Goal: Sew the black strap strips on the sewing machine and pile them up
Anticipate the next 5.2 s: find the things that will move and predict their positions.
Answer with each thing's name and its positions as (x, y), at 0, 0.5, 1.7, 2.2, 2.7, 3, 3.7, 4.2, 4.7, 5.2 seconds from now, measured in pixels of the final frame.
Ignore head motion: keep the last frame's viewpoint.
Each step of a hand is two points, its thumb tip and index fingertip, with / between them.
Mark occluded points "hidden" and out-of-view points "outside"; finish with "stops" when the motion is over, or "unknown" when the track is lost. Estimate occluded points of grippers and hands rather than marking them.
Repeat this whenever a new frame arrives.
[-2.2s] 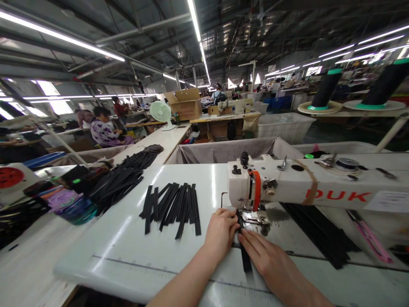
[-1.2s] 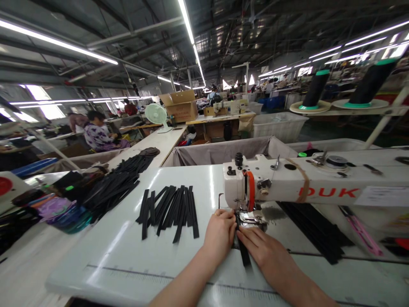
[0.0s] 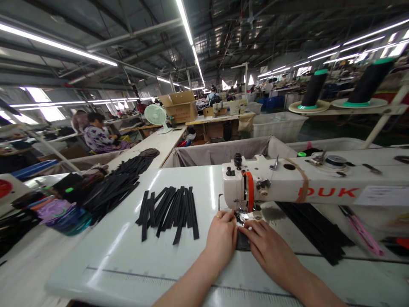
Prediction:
black strap strip: (237, 217) (235, 213) hidden (219, 211) (233, 241) (240, 263) (243, 257) (243, 253) (243, 249) (240, 230)
left hand: (236, 224)/(241, 229) (237, 225)/(240, 221) (230, 211)/(235, 213) (223, 209)/(221, 211) (235, 225)/(232, 216) (232, 235)/(232, 222) (232, 227)/(237, 217) (232, 225)/(237, 217) (234, 226)/(242, 227) (235, 228)/(241, 227)
right hand: (252, 238)/(238, 228) (253, 239)/(238, 228) (253, 239)/(240, 231) (252, 241)/(243, 237) (251, 256)/(231, 251) (251, 253)/(235, 249) (255, 249)/(237, 242) (251, 245)/(237, 240) (254, 241)/(237, 234) (254, 247)/(243, 248)

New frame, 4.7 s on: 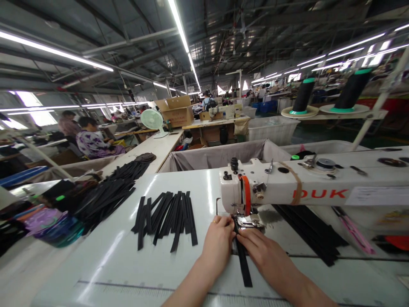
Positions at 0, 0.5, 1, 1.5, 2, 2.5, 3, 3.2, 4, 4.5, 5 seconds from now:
black strap strip: (242, 253) (237, 234) (235, 222) (235, 221) (212, 217) (191, 214) (190, 219) stops
black strap strip: hidden hidden hidden hidden (283, 215) (277, 234) (251, 272) (256, 274) (243, 261) stops
left hand: (232, 230)/(240, 231) (233, 232)/(239, 231) (234, 237)/(239, 242) (232, 234)/(237, 237) (246, 235)/(236, 216) (221, 219)/(221, 223) (243, 233)/(238, 230) (242, 229)/(239, 228) (229, 227)/(233, 220) (232, 227)/(234, 225) (232, 227)/(233, 223)
right hand: (252, 244)/(235, 238) (252, 251)/(241, 252) (253, 242)/(238, 233) (254, 242)/(238, 234) (278, 225)/(274, 219) (275, 234)/(281, 241) (251, 257)/(237, 255) (248, 261)/(233, 255) (252, 248)/(234, 237) (251, 247)/(232, 235) (249, 244)/(233, 235)

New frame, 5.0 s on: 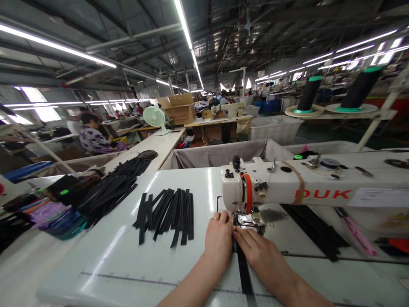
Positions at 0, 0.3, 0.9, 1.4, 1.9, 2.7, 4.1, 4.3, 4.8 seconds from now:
black strap strip: (242, 259) (242, 253) (243, 252) (240, 239) (237, 226) (234, 220) (239, 246) (238, 244) (239, 243)
left hand: (233, 225)/(234, 221) (232, 223)/(234, 220) (233, 235)/(241, 233) (235, 238)/(239, 231) (235, 238)/(240, 230) (229, 220)/(235, 220) (227, 224)/(229, 222) (225, 221)/(224, 209) (236, 229)/(238, 233)
right hand: (249, 243)/(233, 233) (250, 242)/(233, 232) (247, 238)/(233, 232) (252, 250)/(241, 252) (253, 242)/(238, 239) (253, 241)/(238, 237) (252, 257)/(234, 244) (250, 257)/(233, 246) (251, 251)/(233, 239)

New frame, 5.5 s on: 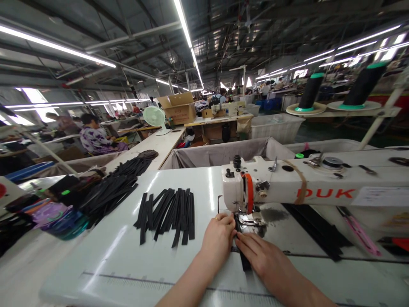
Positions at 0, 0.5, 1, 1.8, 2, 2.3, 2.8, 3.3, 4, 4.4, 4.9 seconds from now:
black strap strip: (242, 245) (240, 231) (237, 222) (236, 218) (236, 218) (236, 218) (220, 204) (195, 210) stops
black strap strip: hidden hidden hidden hidden hidden hidden (298, 219) (268, 249) (243, 252) stops
left hand: (235, 227)/(240, 230) (235, 228)/(240, 230) (235, 228)/(240, 230) (235, 225)/(240, 231) (235, 224)/(239, 230) (236, 225)/(240, 231) (230, 216)/(234, 218) (243, 230)/(240, 233) (229, 226)/(233, 224) (233, 224)/(239, 223) (234, 221)/(238, 225)
right hand: (250, 248)/(234, 240) (255, 248)/(244, 252) (254, 243)/(237, 235) (255, 243)/(238, 236) (255, 243)/(238, 237) (253, 243)/(238, 237) (291, 218)/(287, 214) (272, 249)/(270, 250) (255, 251)/(235, 240) (254, 247)/(235, 235) (252, 242)/(235, 236)

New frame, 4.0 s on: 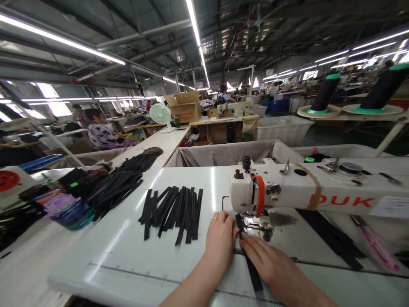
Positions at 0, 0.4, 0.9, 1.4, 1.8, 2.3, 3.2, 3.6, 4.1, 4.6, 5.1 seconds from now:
black strap strip: (248, 255) (246, 250) (247, 253) (246, 240) (243, 228) (242, 220) (235, 214) (232, 225) (251, 268) stops
left hand: (234, 228)/(238, 226) (238, 226)/(244, 225) (239, 223)/(243, 227) (240, 225)/(247, 229) (240, 226)/(247, 229) (242, 227)/(247, 232) (235, 215)/(241, 218) (239, 229)/(239, 232) (242, 233)/(239, 222) (238, 232)/(245, 233) (238, 228)/(246, 231)
right hand: (261, 255)/(241, 243) (260, 251)/(240, 238) (258, 246)/(240, 238) (259, 248)/(243, 241) (259, 248)/(245, 242) (259, 243)/(244, 232) (259, 244)/(245, 232) (260, 245)/(246, 237) (259, 258)/(240, 247) (263, 262)/(242, 248) (263, 258)/(242, 244)

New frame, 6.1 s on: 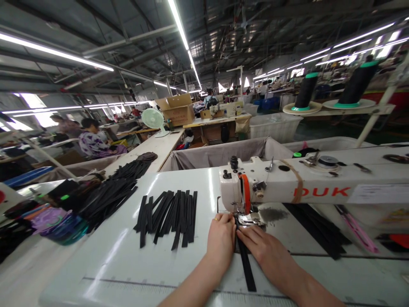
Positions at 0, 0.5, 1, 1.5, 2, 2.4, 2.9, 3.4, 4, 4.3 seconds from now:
black strap strip: (243, 254) (238, 234) (236, 222) (235, 221) (234, 220) (236, 220) (196, 205) (196, 218) stops
black strap strip: hidden hidden hidden hidden hidden hidden (295, 217) (252, 269) (242, 254) (242, 249)
left hand: (233, 224)/(239, 228) (233, 226)/(239, 230) (235, 233)/(239, 240) (236, 232)/(241, 236) (235, 230)/(241, 235) (239, 229)/(236, 223) (208, 212)/(207, 217) (240, 230)/(236, 229) (233, 228)/(239, 231) (233, 226)/(239, 230)
right hand: (253, 241)/(236, 235) (253, 250)/(241, 249) (253, 240)/(239, 234) (254, 241)/(239, 234) (255, 240)/(240, 233) (259, 235)/(246, 231) (297, 220)/(292, 222) (253, 257)/(234, 249) (254, 250)/(235, 241) (254, 248)/(235, 238)

